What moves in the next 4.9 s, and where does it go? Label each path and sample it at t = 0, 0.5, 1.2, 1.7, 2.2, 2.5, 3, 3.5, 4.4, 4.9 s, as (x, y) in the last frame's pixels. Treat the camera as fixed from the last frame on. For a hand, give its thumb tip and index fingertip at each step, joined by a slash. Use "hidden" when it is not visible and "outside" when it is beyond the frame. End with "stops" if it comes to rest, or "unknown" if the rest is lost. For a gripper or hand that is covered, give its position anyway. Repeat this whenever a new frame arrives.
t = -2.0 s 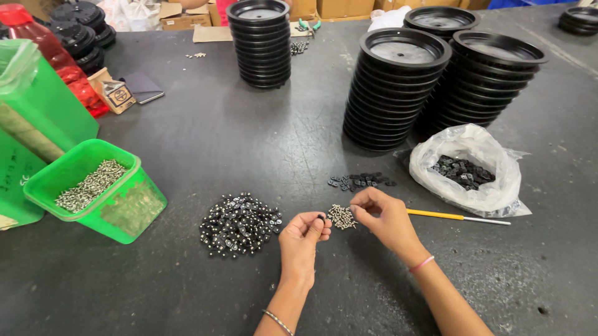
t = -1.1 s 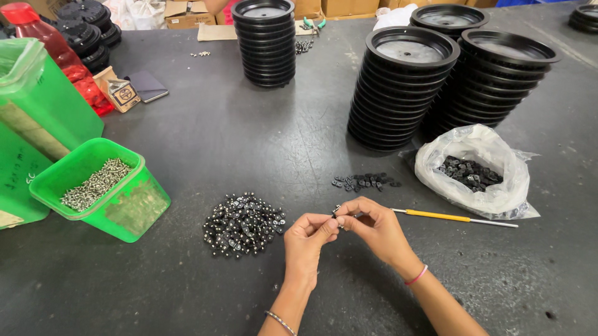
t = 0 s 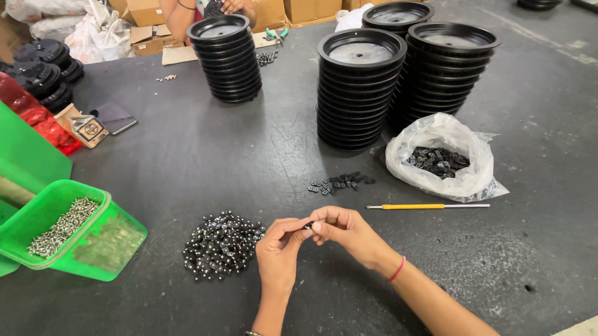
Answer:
yellow-handled screwdriver: (428, 206) (428, 206) (381, 210) (367, 215) (369, 214) (367, 217) stops
small black plastic clip: (308, 226) (309, 227) (292, 216) (293, 218) (293, 220) (296, 224) (300, 225) (301, 226) stops
left hand: (308, 230)/(307, 222) (306, 232)/(305, 223) (292, 221)/(294, 212) (291, 221)/(294, 214) (293, 223)/(295, 217) (298, 227)/(299, 220) (302, 228)/(303, 222) (303, 229)/(303, 223) stops
right hand: (318, 226)/(310, 226) (313, 224)/(306, 226) (348, 210)/(346, 200) (325, 221)/(320, 212) (325, 223)/(321, 215) (330, 224)/(324, 218) (331, 220)/(328, 218) (333, 222)/(331, 220) stops

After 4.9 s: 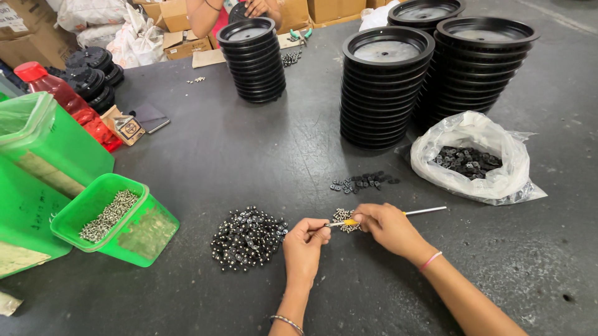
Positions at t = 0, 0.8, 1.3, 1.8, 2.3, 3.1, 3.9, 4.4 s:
yellow-handled screwdriver: (386, 217) (389, 222) (425, 213) (462, 214) stops
small black plastic clip: (326, 225) (325, 223) (296, 220) hidden hidden hidden hidden hidden
left hand: (328, 229)/(327, 223) (326, 227)/(326, 222) (298, 221)/(296, 215) (264, 233)/(259, 226) (316, 219)/(311, 210) (326, 225)/(327, 219) (334, 225)/(333, 220) (336, 226)/(335, 221)
right hand: (355, 221)/(355, 219) (353, 229)/(352, 222) (386, 209)/(382, 205) (397, 191)/(394, 186) (367, 188)/(367, 185) (359, 214)/(356, 209) (342, 224)/(343, 216) (343, 223)/(344, 215)

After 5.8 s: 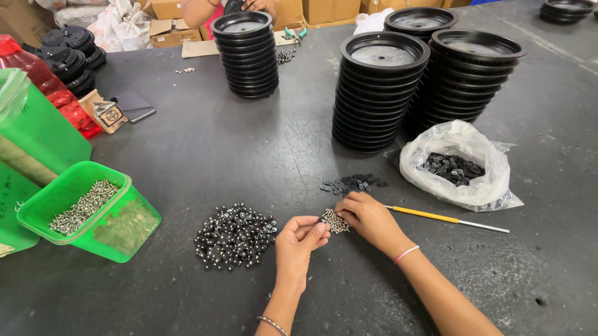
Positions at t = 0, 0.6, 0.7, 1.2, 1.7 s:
right hand: (342, 216)/(340, 210) (330, 220)/(327, 218) stops

